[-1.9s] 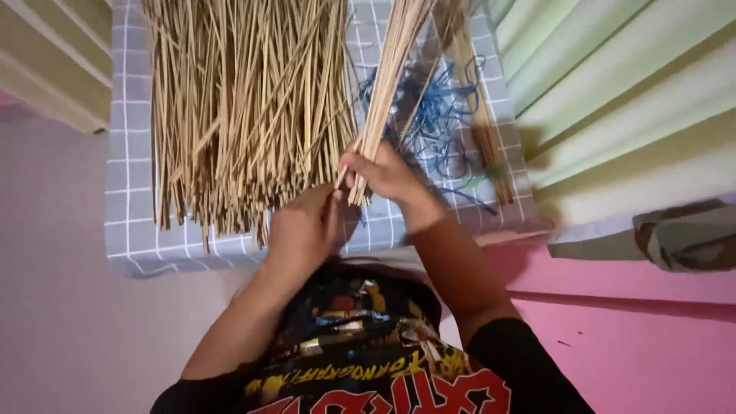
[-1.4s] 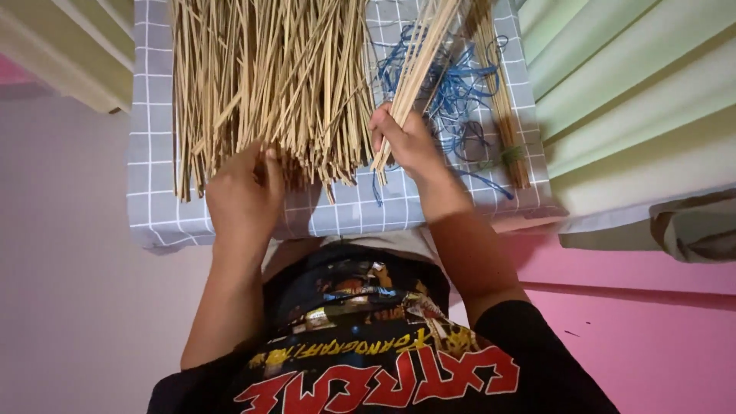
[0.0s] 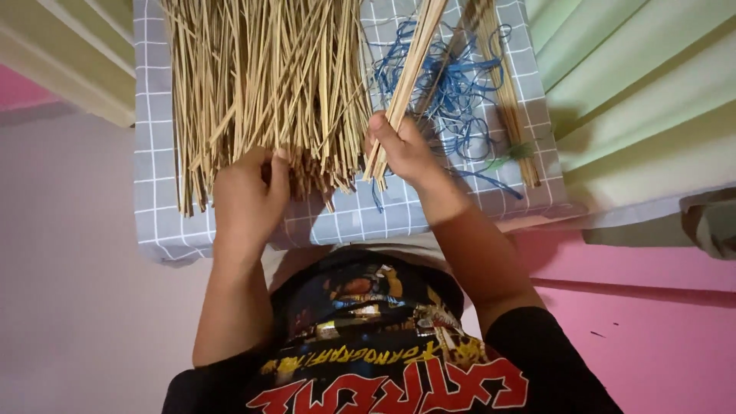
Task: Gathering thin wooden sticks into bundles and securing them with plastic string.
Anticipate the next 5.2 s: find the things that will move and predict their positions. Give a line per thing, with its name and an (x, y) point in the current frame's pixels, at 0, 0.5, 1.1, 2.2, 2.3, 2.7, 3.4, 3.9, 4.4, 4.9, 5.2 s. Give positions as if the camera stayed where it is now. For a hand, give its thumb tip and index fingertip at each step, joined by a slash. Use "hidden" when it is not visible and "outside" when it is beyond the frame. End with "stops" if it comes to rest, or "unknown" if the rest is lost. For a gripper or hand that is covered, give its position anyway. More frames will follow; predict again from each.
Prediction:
handful of thin wooden sticks: (407, 78) (400, 71) (415, 67) (402, 72) (405, 71) (415, 71) (426, 67) (422, 70) (411, 68) (408, 62) (402, 63)
left hand: (281, 156)/(279, 168) (364, 186)/(355, 174) (272, 152)/(271, 151) (352, 189)/(358, 188) (348, 187)/(352, 186) (343, 182)/(349, 185) (268, 153)/(277, 157) (292, 152)/(287, 149) (326, 175)/(328, 171) (221, 136)/(215, 132) (321, 161)/(319, 149)
right hand: (377, 114)/(375, 143) (364, 124)/(365, 151) (376, 115)/(371, 145) (363, 127)/(364, 159) (368, 127)/(363, 155) (365, 130)/(363, 158) (368, 123)/(369, 151) (365, 127)/(367, 155) (359, 133)/(359, 162) (366, 122)/(362, 151) (364, 119)/(350, 130)

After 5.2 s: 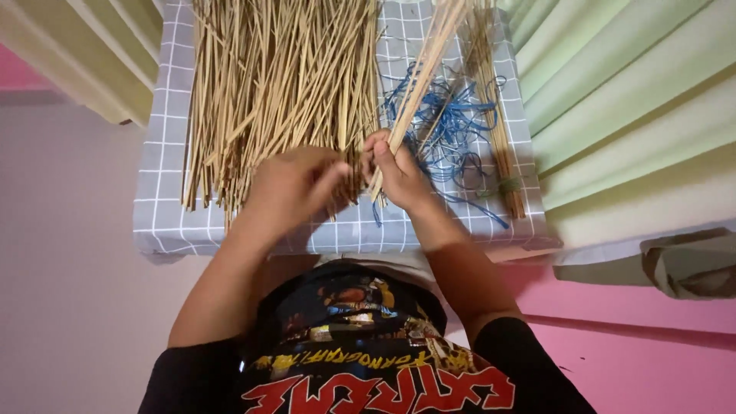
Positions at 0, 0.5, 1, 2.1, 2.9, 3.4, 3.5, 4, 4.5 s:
handful of thin wooden sticks: (415, 94) (382, 92) (426, 87) (348, 88) (446, 81) (431, 75) (429, 77) (368, 82) (362, 92)
left hand: (340, 169)/(337, 159) (361, 191)/(362, 201) (250, 129)/(257, 134) (333, 142)/(300, 101) (193, 131)/(192, 115) (209, 131)/(208, 126) (208, 133)/(207, 125) (342, 165)/(353, 157) (339, 144)/(326, 129)
right hand: (377, 139)/(361, 147) (361, 157)/(356, 187) (402, 151)/(388, 162) (344, 166)/(329, 143) (421, 144)/(404, 129) (420, 138)/(411, 126) (419, 136)/(411, 120) (359, 167)/(352, 150) (353, 180)/(346, 150)

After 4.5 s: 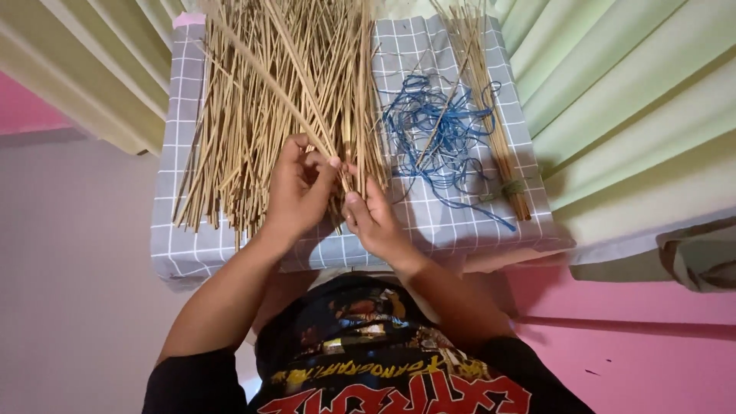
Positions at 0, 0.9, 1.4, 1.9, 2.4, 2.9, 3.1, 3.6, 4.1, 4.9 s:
handful of thin wooden sticks: (354, 109) (402, 102) (354, 103) (337, 98) (344, 78) (440, 72) (427, 100) (406, 100) (425, 77) (420, 103)
left hand: (335, 160)/(322, 147) (310, 158)/(312, 149) (347, 177)/(353, 168) (175, 165)/(164, 137) (208, 172)/(209, 158) (178, 167)/(178, 157) (205, 177)/(207, 173) (205, 156)/(212, 162) (204, 158)/(209, 164) (209, 161)/(208, 168)
right hand: (351, 193)/(344, 165) (391, 173)/(382, 157) (359, 194)/(350, 180) (361, 179)/(348, 171) (397, 161)/(384, 158) (460, 132)/(454, 116) (451, 139)/(447, 129) (416, 141)/(408, 138) (424, 138)/(427, 108) (421, 143)/(424, 110)

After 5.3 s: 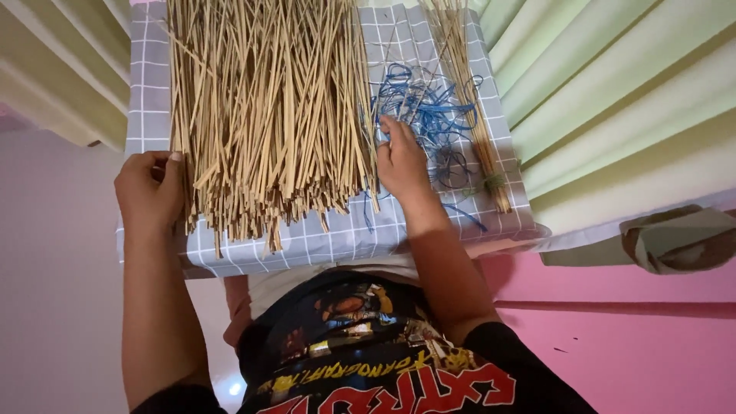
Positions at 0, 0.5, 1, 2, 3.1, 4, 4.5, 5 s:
left hand: (174, 158)/(172, 163) (177, 156)/(175, 162) (175, 155)/(173, 160) (182, 203)/(185, 200) (173, 165)/(173, 164) (191, 154)/(190, 154) stops
right hand: (388, 147)/(382, 117) (375, 152)/(373, 135) (376, 146)/(372, 131) (375, 141)/(370, 133) (390, 104)/(390, 106) (399, 132)/(392, 132) (394, 139)/(392, 134) (400, 128)/(410, 142)

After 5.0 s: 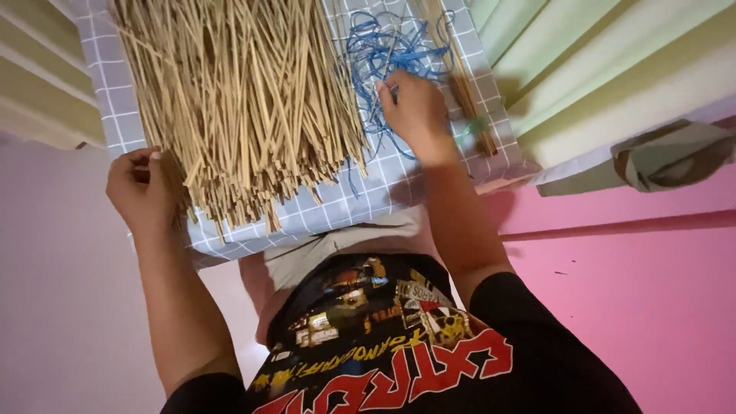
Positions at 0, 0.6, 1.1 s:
single thin wooden stick: (403, 55) (371, 55) (355, 63)
right hand: (383, 86)/(397, 100) (387, 92)/(387, 94) (369, 115)/(374, 101)

